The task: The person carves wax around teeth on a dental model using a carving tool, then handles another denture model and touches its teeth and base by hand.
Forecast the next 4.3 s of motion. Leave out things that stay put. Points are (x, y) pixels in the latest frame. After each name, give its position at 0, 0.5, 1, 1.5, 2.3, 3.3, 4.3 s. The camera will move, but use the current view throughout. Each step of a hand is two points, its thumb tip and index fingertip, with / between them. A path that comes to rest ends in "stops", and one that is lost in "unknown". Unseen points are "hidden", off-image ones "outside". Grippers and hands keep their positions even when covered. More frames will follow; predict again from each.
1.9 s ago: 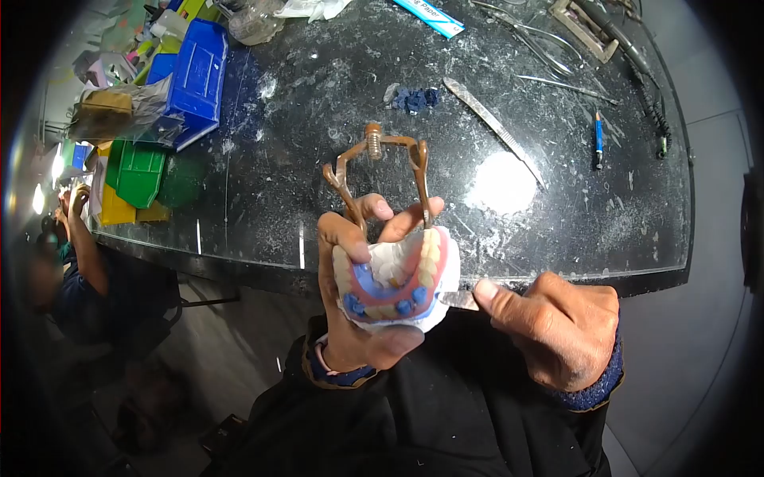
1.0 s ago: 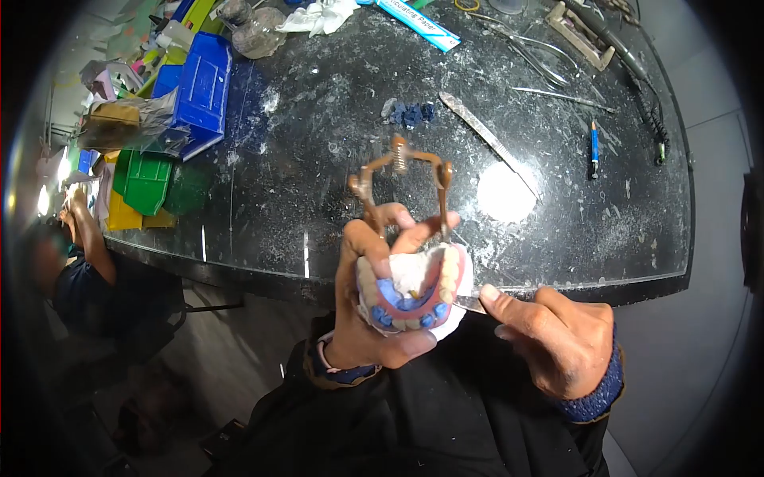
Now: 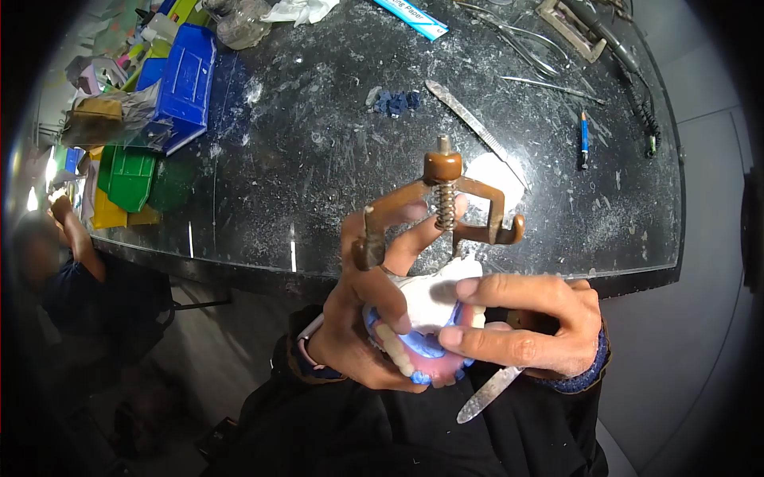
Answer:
denture on white plaster cast with bronze articulator frame: (427, 302) (432, 302) (387, 251) (375, 248) (374, 247) (363, 237) (342, 252)
flat metal wax carving knife: (505, 377) (504, 384) (479, 317) (438, 299) (431, 297) (409, 283) (443, 318)
left hand: (456, 336)/(413, 297) (414, 345)/(403, 174) (304, 251)/(353, 177) (342, 263)/(315, 190) (324, 258)/(319, 191) (322, 254)/(298, 204) (268, 237)/(339, 175)
right hand: (483, 332)/(457, 332) (478, 352)/(465, 341) (488, 323)/(471, 311) (466, 323)/(440, 296) (468, 315)/(436, 291) (424, 302)/(416, 271) (445, 321)/(434, 301)

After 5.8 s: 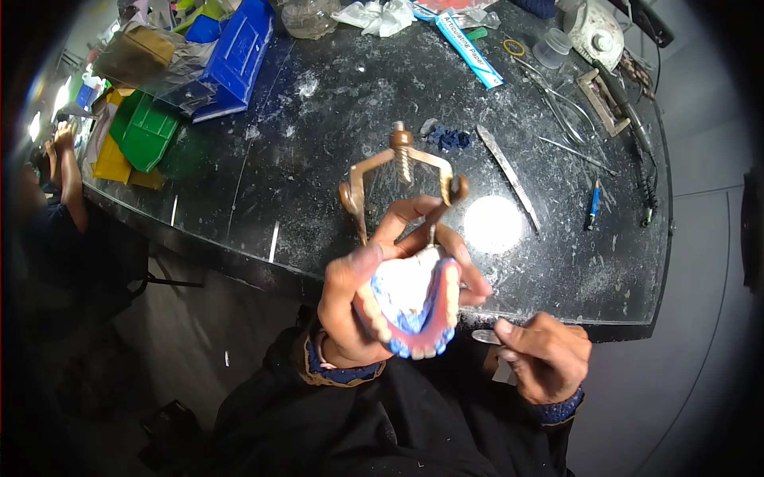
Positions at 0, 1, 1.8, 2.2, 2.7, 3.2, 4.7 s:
denture on white plaster cast with bronze articulator frame: (406, 283) (423, 249) (418, 252) (421, 251) (438, 262) (503, 322) (472, 361)
flat metal wax carving knife: (497, 339) (477, 296) (482, 300) (483, 288) (528, 311) (544, 389) (511, 381)
left hand: (357, 257)/(443, 202) (366, 226)/(428, 203) (361, 238)/(388, 197) (364, 247)/(382, 198) (392, 240)/(428, 195) (471, 425)/(462, 269) (466, 376)/(521, 334)
right hand: (490, 346)/(496, 323) (478, 307)/(485, 280) (496, 317)/(497, 290) (491, 303)/(491, 278) (484, 331)/(521, 274) (533, 358)/(531, 337) (524, 386)/(527, 379)

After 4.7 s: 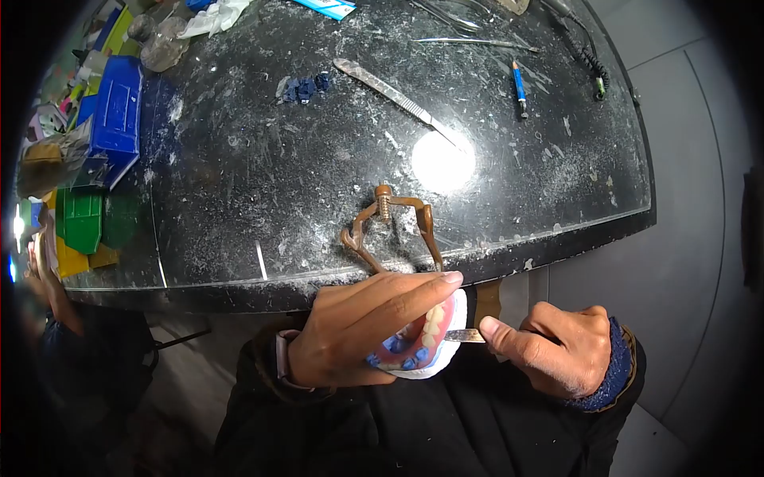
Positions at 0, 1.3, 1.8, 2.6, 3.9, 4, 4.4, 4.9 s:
denture on white plaster cast with bronze articulator frame: (409, 328) (424, 289) (427, 290) (425, 293) (423, 317) (422, 318) (424, 308) (456, 272)
flat metal wax carving knife: (480, 336) (489, 321) (487, 327) (481, 326) (479, 323) (480, 323) (504, 348) (556, 316)
left hand: (421, 344)/(454, 278) (452, 302)/(463, 244) (453, 300)/(462, 237) (453, 304)/(460, 236) (461, 349)/(481, 274) (460, 350)/(480, 275) (477, 350)/(456, 271) (490, 303)/(479, 239)
right hand: (502, 338)/(498, 329) (518, 328)/(501, 312) (519, 328)/(506, 316) (502, 328)/(490, 317) (486, 335)/(497, 325) (484, 340)/(492, 325) (514, 353)/(512, 327) (544, 316)/(554, 276)

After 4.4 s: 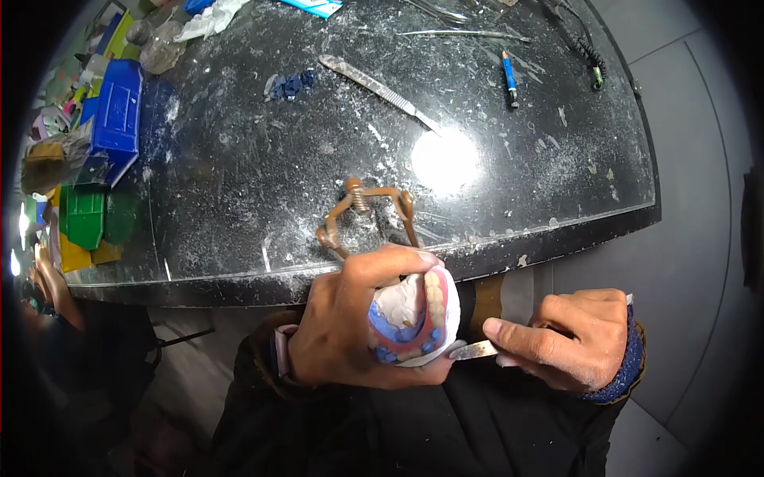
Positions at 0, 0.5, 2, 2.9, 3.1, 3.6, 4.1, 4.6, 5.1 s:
denture on white plaster cast with bronze articulator frame: (401, 303) (435, 265) (452, 341) (406, 278) (406, 279) (408, 279) (423, 289) (422, 284) (430, 289)
flat metal wax carving knife: (491, 348) (544, 315) (558, 367) (479, 308) (453, 294) (453, 282) (457, 293) (490, 347) (475, 345)
left hand: (460, 349)/(432, 264) (474, 300)/(457, 230) (402, 348)/(459, 237) (453, 351)/(372, 226) (456, 351)/(375, 233) (438, 342)/(386, 245) (446, 360)/(372, 250) (449, 370)/(370, 225) (466, 362)/(397, 250)
right hand: (503, 354)/(497, 326) (532, 314)/(540, 269) (495, 358)/(491, 271) (509, 344)/(497, 294) (488, 343)/(475, 292) (480, 323)/(480, 282) (501, 333)/(491, 290) (522, 367)/(512, 335) (491, 368)/(477, 340)

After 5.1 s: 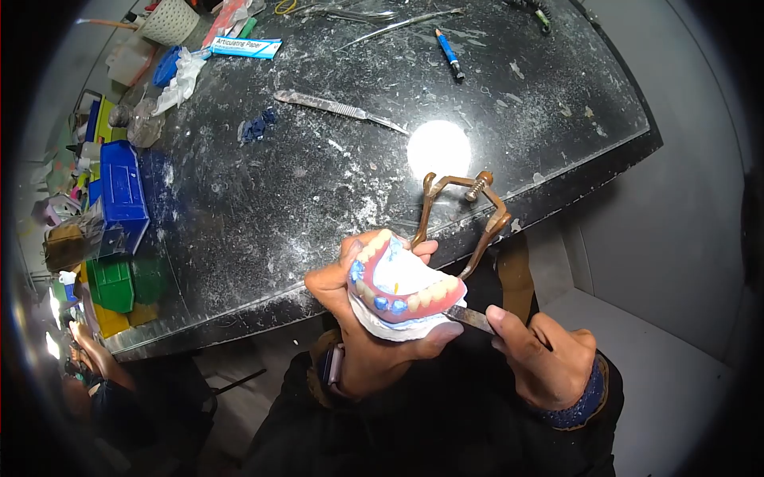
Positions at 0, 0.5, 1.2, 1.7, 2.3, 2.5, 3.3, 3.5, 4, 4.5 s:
denture on white plaster cast with bronze articulator frame: (408, 273) (416, 270) (369, 261) (366, 251) (358, 245) (357, 244) (349, 245) (352, 236) (328, 239) (305, 235)
flat metal wax carving knife: (485, 323) (507, 303) (470, 287) (461, 286) (448, 280) (448, 282) (440, 282) (448, 270) (426, 269) (424, 260)
left hand: (467, 341)/(367, 244) (420, 336)/(381, 219) (392, 325)/(321, 207) (393, 308)/(318, 207) (377, 304)/(307, 207) (376, 303)/(305, 208) (419, 323)/(306, 218) (392, 300)/(298, 215) (362, 279)/(280, 222) (351, 266)/(264, 208)
right hand: (510, 344)/(482, 316) (535, 325)/(508, 295) (514, 300)/(478, 266) (500, 299)/(465, 263) (491, 298)/(451, 259) (480, 301)/(440, 265) (498, 304)/(448, 261) (490, 299)/(442, 259) (457, 290)/(414, 254) (440, 282)/(404, 245)

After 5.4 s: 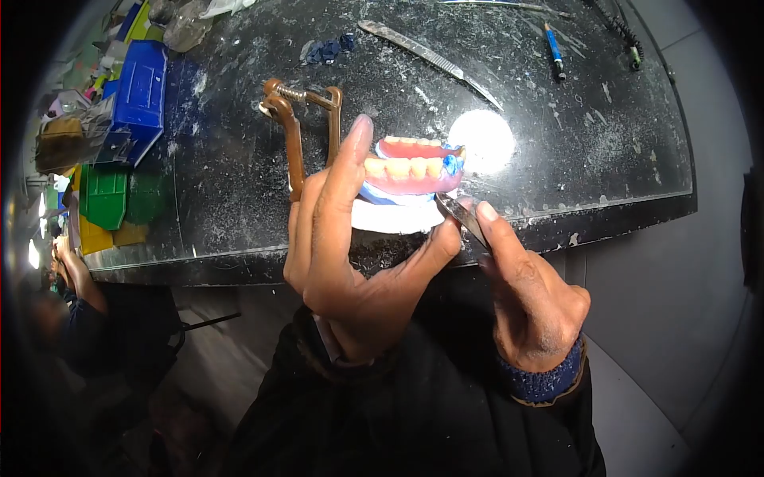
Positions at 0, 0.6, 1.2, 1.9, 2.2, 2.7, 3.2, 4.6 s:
denture on white plaster cast with bronze articulator frame: (388, 185) (397, 218) (379, 228) (395, 263) (412, 282) (467, 252) (469, 245) (426, 192)
flat metal wax carving knife: (475, 228) (508, 269) (476, 270) (501, 302) (523, 313) (559, 369) (611, 303) (517, 259)
left hand: (422, 212)/(345, 129) (402, 283)/(368, 162) (388, 301)/(355, 191) (422, 345)/(364, 252) (419, 385)/(367, 314) (491, 391)/(428, 195) (408, 302)/(475, 165) (452, 274)/(370, 153)
right hand: (511, 268)/(491, 223) (535, 286)/(522, 242) (498, 289)/(479, 247) (509, 310)/(499, 264) (519, 293)/(502, 255) (507, 269)/(479, 232) (568, 240)/(548, 198) (561, 285)/(550, 245)

